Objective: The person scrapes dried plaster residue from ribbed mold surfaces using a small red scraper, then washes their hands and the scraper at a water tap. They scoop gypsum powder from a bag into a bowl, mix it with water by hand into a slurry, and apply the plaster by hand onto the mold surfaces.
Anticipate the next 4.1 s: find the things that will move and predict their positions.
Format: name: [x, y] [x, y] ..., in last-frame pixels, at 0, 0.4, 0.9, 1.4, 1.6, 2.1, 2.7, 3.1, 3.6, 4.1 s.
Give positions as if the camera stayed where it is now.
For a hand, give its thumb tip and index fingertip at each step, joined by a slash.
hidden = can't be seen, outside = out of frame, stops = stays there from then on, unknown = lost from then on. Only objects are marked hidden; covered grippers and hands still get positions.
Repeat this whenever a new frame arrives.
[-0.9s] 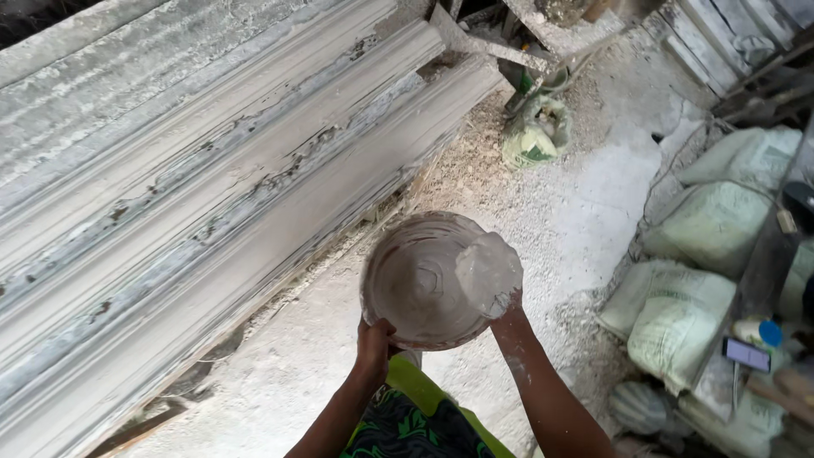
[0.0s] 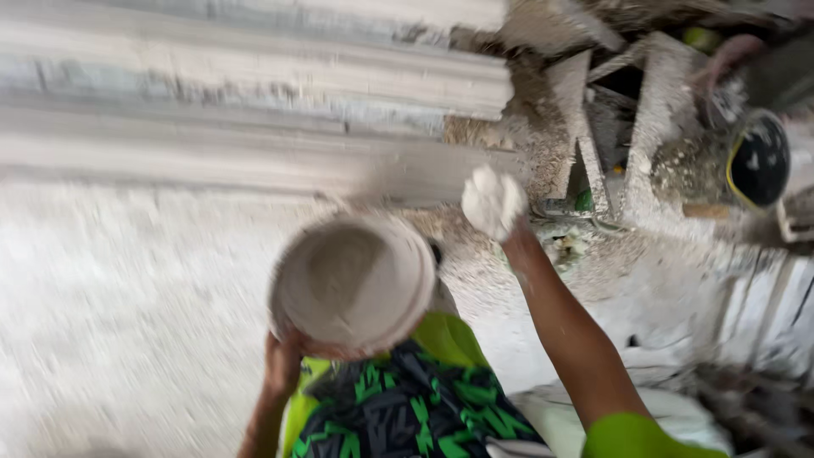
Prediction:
plaster-coated orange mixing bowl: [352, 284] [351, 311] [325, 335] [291, 315] [245, 314] outside outside outside outside outside
left hand: [300, 334]/[303, 321] [368, 383]/[357, 384] [365, 397]/[345, 402] [326, 381]/[314, 387] [279, 378]/[267, 382] [40, 419]/[30, 425] outside outside outside outside
right hand: [507, 164]/[498, 181] [422, 125]/[426, 148] [475, 192]/[469, 178] [367, 174]/[347, 143] [303, 159]/[277, 125] [56, 136]/[10, 92] outside outside outside outside

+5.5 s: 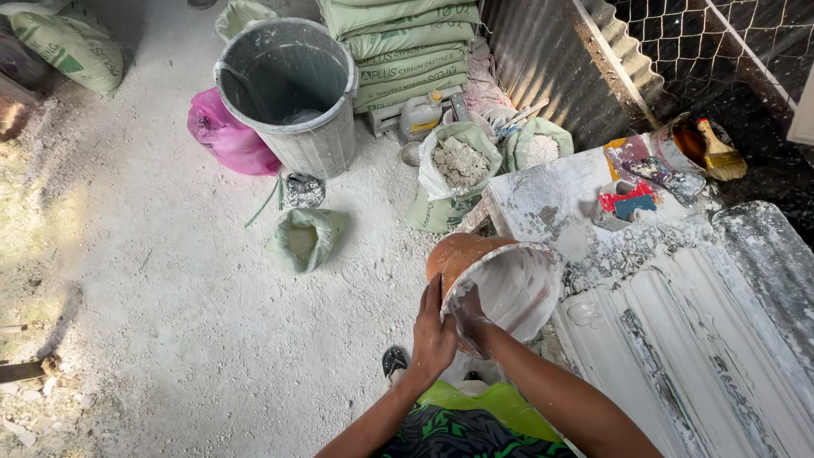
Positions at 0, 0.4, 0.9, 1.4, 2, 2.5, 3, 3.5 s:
plaster-coated orange mixing bowl: [493, 286] [490, 293] [516, 331] outside outside outside outside outside
left hand: [445, 317]/[433, 273] [436, 333]/[417, 290] [467, 377]/[435, 340] outside outside outside outside outside
right hand: [452, 281]/[441, 279] [458, 280]/[446, 273] [523, 328]/[512, 319] outside outside outside outside outside

